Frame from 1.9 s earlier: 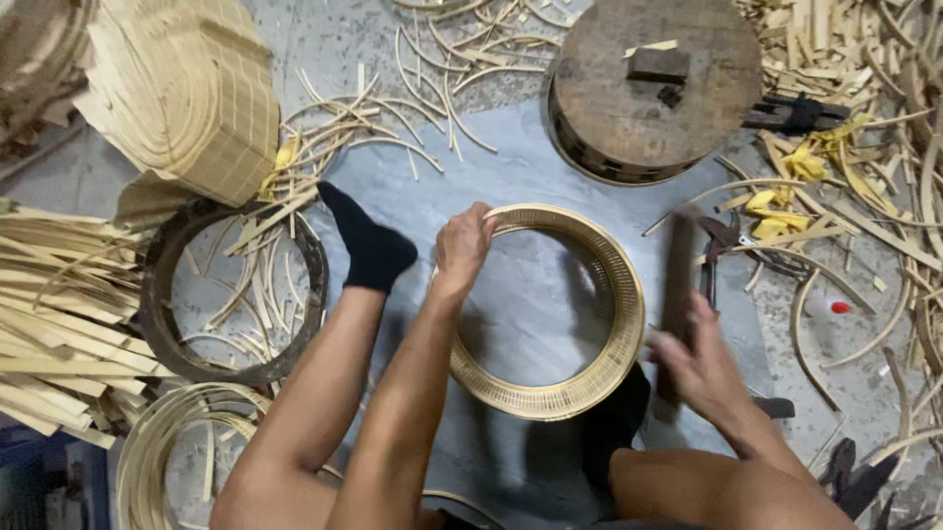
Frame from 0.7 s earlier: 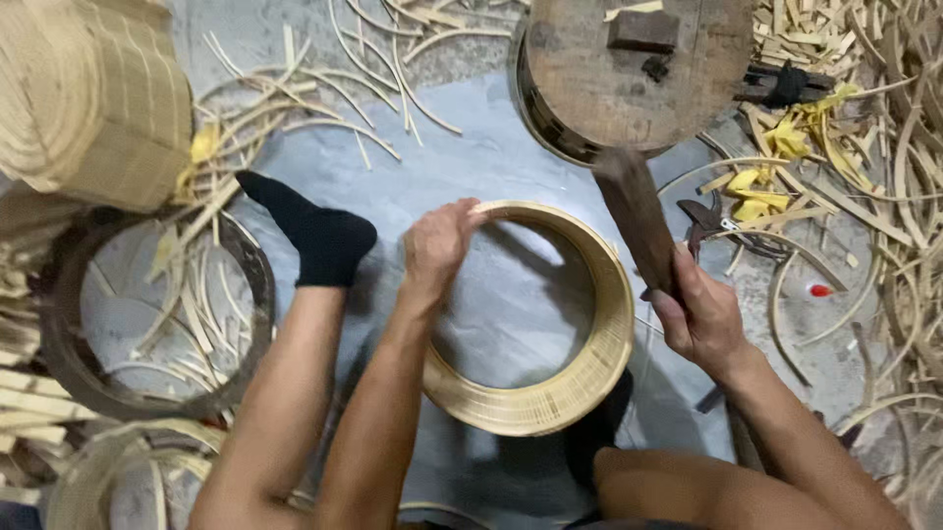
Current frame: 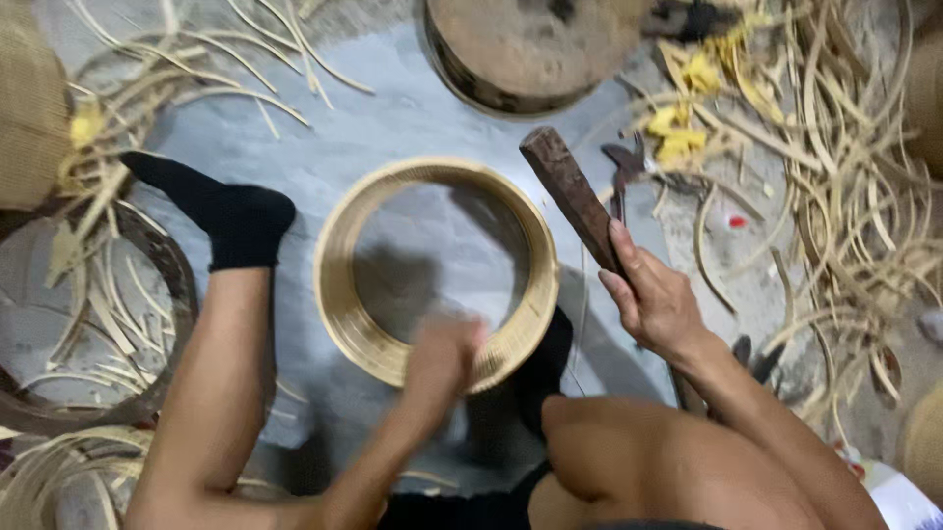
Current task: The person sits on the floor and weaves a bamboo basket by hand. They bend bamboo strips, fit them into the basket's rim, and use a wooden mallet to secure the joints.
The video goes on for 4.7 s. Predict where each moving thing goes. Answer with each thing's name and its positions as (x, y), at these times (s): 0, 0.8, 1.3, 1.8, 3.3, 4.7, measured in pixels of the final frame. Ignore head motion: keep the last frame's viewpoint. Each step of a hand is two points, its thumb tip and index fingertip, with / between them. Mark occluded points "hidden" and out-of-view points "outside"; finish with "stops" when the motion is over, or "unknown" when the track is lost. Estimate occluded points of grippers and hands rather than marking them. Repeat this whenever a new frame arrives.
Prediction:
woven bamboo basket ring: (436, 274) (441, 249) (439, 259) (457, 258) (451, 232) (425, 250)
dark flat striking bar: (575, 203) (581, 261) (543, 337) (540, 391) (334, 319) (347, 210)
left hand: (471, 332)/(465, 326) (499, 366)/(495, 363) (497, 369)/(494, 361) (395, 344)/(384, 341) (408, 365)/(399, 362) (304, 266)/(292, 244)
right hand: (604, 278)/(612, 225) (617, 328)/(622, 287) (598, 382)/(581, 353) (572, 391)/(542, 384) (402, 330)/(357, 318) (404, 248)/(365, 205)

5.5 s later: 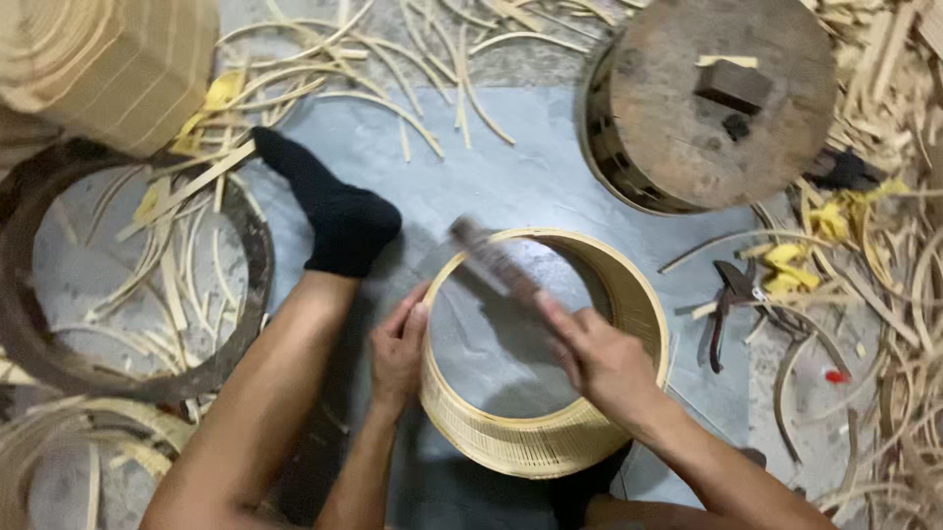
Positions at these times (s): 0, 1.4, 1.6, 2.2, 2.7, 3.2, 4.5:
woven bamboo basket ring: (542, 350) (543, 343) (543, 343) (554, 369) (565, 365) (503, 354) (620, 322)
dark flat striking bar: (508, 275) (688, 343) (695, 393) hidden hidden (694, 387) (694, 387)
left hand: (426, 302)/(431, 281) (370, 276)/(399, 255) (347, 292)/(382, 266) (481, 297)/(490, 276) (458, 293)/(463, 260) (513, 492)/(514, 454) (578, 271)/(560, 272)
right hand: (549, 346)/(541, 298) (691, 400)/(708, 356) (713, 388)/(723, 359) (644, 320)/(643, 298) (691, 319)/(678, 287) (771, 479)/(765, 466) (556, 311)/(556, 291)

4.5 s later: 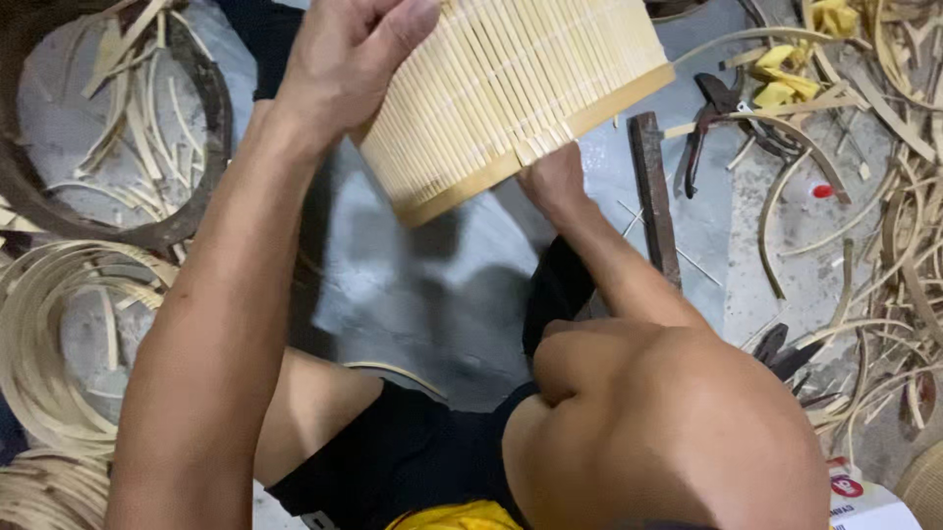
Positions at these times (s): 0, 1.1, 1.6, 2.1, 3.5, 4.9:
woven bamboo basket ring: (508, 96) (485, 197) (462, 181) (471, 210) (439, 184) (455, 210)
hammer with wooden handle: hidden (628, 276) (690, 301) (688, 279) stops
left hand: (427, 15)/(430, 36) (474, 314)/(469, 304) (423, 294)/(427, 281) (358, 171)/(340, 144) (540, 304)/(536, 276) (314, 148)/(328, 132)
right hand: (516, 155)/(515, 135) (629, 300)/(640, 279) (677, 326)/(707, 304) (556, 152)/(558, 114) (533, 123)/(532, 93) (570, 166)/(578, 125)

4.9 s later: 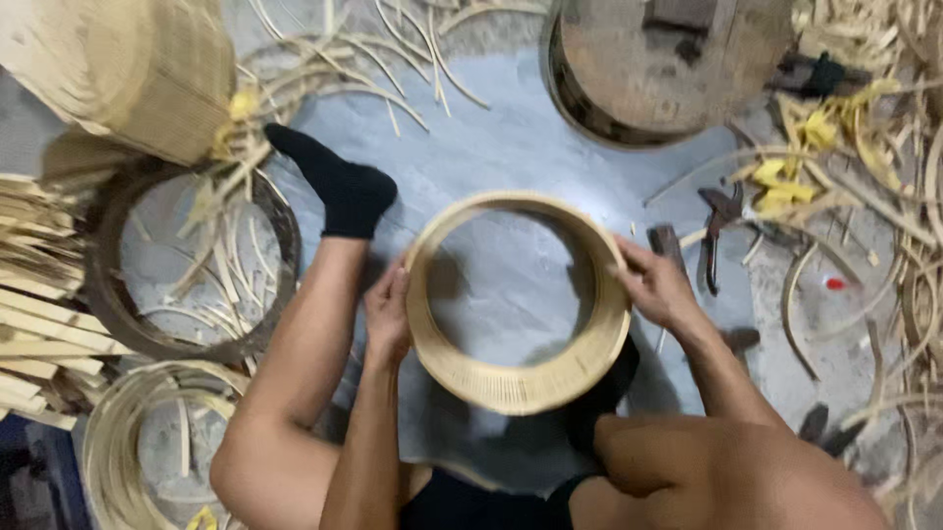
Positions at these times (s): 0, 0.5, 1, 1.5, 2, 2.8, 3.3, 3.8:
woven bamboo basket ring: (517, 302) (529, 273) (525, 279) (523, 283) (520, 243) (534, 258) (522, 259) (522, 276)
left hand: (402, 264)/(409, 248) (481, 197)/(475, 170) (505, 177)/(493, 166) (422, 284)/(418, 258) (496, 345)/(481, 312) (541, 373)/(530, 356) (407, 281)/(411, 258) (395, 279)/(409, 252)
right hand: (611, 257)/(613, 222) (619, 232)/(619, 208) (625, 244)/(624, 219) (624, 299)/(631, 253) (586, 347)/(591, 310) (564, 367)/(571, 347) (633, 279)/(643, 247) (634, 263)/(634, 234)

